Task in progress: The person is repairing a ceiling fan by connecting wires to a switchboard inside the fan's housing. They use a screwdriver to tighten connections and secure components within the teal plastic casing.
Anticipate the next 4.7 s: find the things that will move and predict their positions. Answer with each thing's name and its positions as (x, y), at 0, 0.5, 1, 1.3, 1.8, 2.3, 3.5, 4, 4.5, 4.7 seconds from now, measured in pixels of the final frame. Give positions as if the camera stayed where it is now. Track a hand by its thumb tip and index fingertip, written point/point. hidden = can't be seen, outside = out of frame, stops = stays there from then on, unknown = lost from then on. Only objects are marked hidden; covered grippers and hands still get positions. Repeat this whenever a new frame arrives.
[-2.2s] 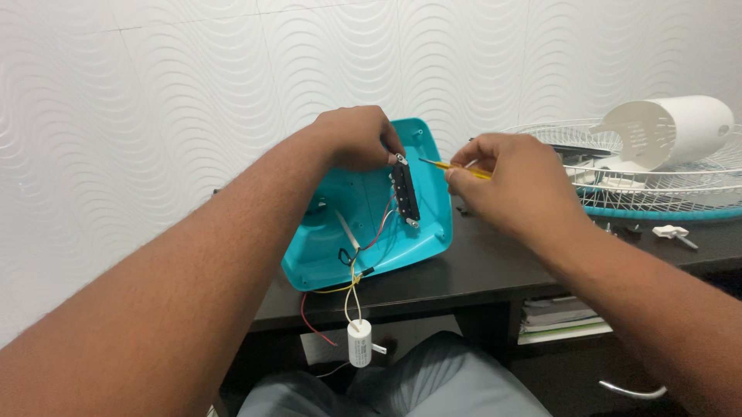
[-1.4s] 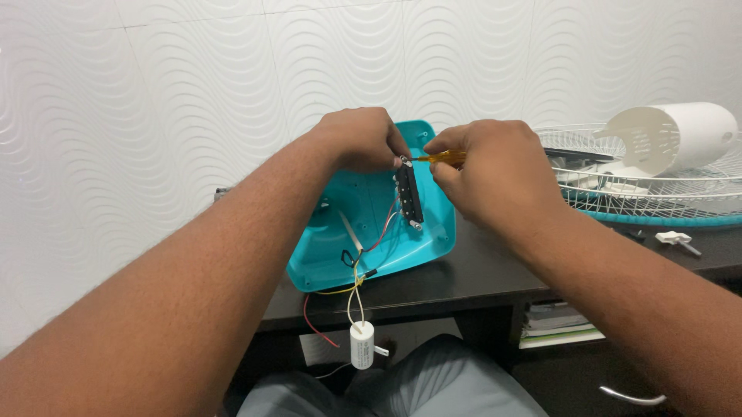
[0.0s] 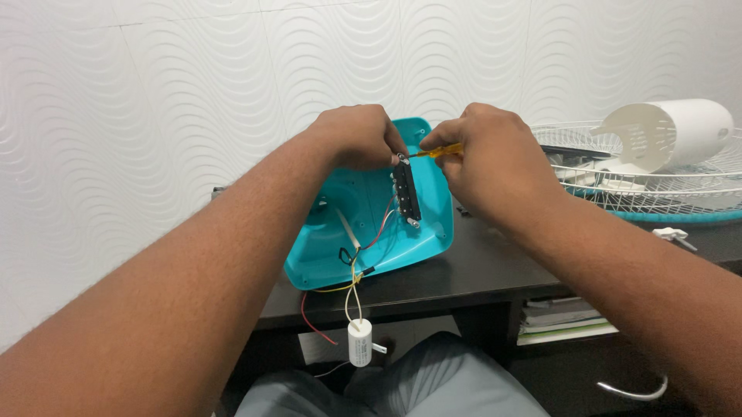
teal plastic fan base housing: (369, 211) (369, 211) (364, 204) (365, 199) (371, 192) (372, 194) (370, 203) (352, 208) (343, 211) (350, 210)
yellow-handled screwdriver: (445, 151) (464, 146) (462, 226) (465, 228) (467, 220) hidden hidden hidden (460, 229) (464, 231)
grey metal fan motor: hidden hidden hidden (238, 210) (237, 201) (239, 196) (242, 190) (245, 187) hidden hidden
loose red wire lead: (310, 324) (310, 324) (310, 324) (310, 324) (310, 324) (310, 324) (354, 317) (340, 320) (330, 324) (333, 327)
left hand: (394, 165)/(404, 157) (394, 167)/(405, 158) (392, 130)/(395, 126) (210, 137)/(193, 135) (256, 209)/(216, 205) (234, 207)/(230, 198) (257, 206)/(258, 200) (240, 216)/(247, 213) (219, 206)/(256, 219) (236, 206)/(256, 212)
right hand: (441, 159)/(427, 146) (470, 176)/(460, 150) (442, 224)/(446, 227) (446, 225)/(452, 232) (450, 219)/(452, 225) (451, 217)/(450, 219) (450, 216)/(450, 222) (433, 216)/(448, 240) (453, 187)/(446, 238) (465, 185)/(443, 225)

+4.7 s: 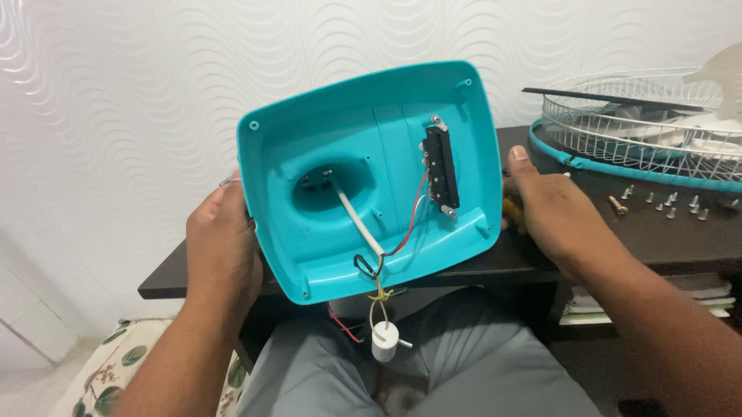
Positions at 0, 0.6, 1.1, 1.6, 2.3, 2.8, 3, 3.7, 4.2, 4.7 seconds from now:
teal plastic fan base housing: (370, 181) (365, 180) (365, 180) (367, 181) (364, 180) (363, 179) (364, 180) (355, 174) (361, 181) (365, 172)
yellow-handled screwdriver: (510, 210) (507, 201) hidden hidden hidden (506, 225) stops
loose red wire lead: (343, 328) (337, 324) (337, 324) (337, 324) (337, 324) (337, 324) (337, 324) (337, 324) (341, 322) (368, 322)
left hand: (239, 176)/(265, 182) (272, 195)/(261, 182) (235, 164)/(275, 185) (221, 160)/(278, 185) (222, 159)/(283, 201) (219, 159)/(283, 200) (219, 159)/(283, 203) (214, 163)/(278, 190) (221, 164)/(276, 183) (222, 160)/(277, 184)
right hand: (515, 150)/(483, 199) (488, 177)/(475, 197) (485, 201)/(499, 184) (496, 208)/(500, 200) (490, 203)/(498, 200) (496, 180)/(510, 206) (498, 175)/(504, 201) (426, 308)/(432, 301) (349, 343)/(362, 341) (408, 367)/(417, 374)

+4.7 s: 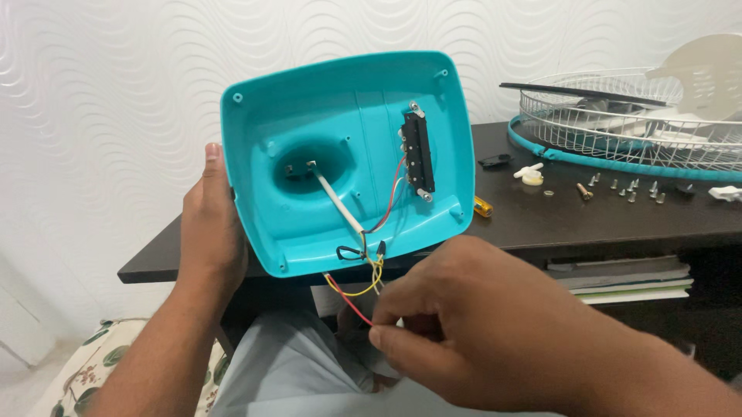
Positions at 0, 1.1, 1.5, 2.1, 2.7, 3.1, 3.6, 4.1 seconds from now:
teal plastic fan base housing: (349, 162) (357, 165) (357, 165) (348, 159) (367, 153) (371, 150) stops
loose red wire lead: (350, 303) (295, 297) (259, 293) hidden hidden (291, 275) (284, 297) (300, 269)
left hand: (209, 149)/(264, 175) (259, 234)/(252, 210) (269, 296)/(269, 270) (272, 193)/(270, 190) (326, 245)/(325, 203) (314, 254)/(320, 236) (217, 170)/(263, 206) (277, 248)/(272, 262)
right hand: (387, 343)/(396, 351) (313, 321)/(322, 316) (264, 322)/(271, 305) (421, 177)/(431, 140) (432, 168)/(440, 177) stops

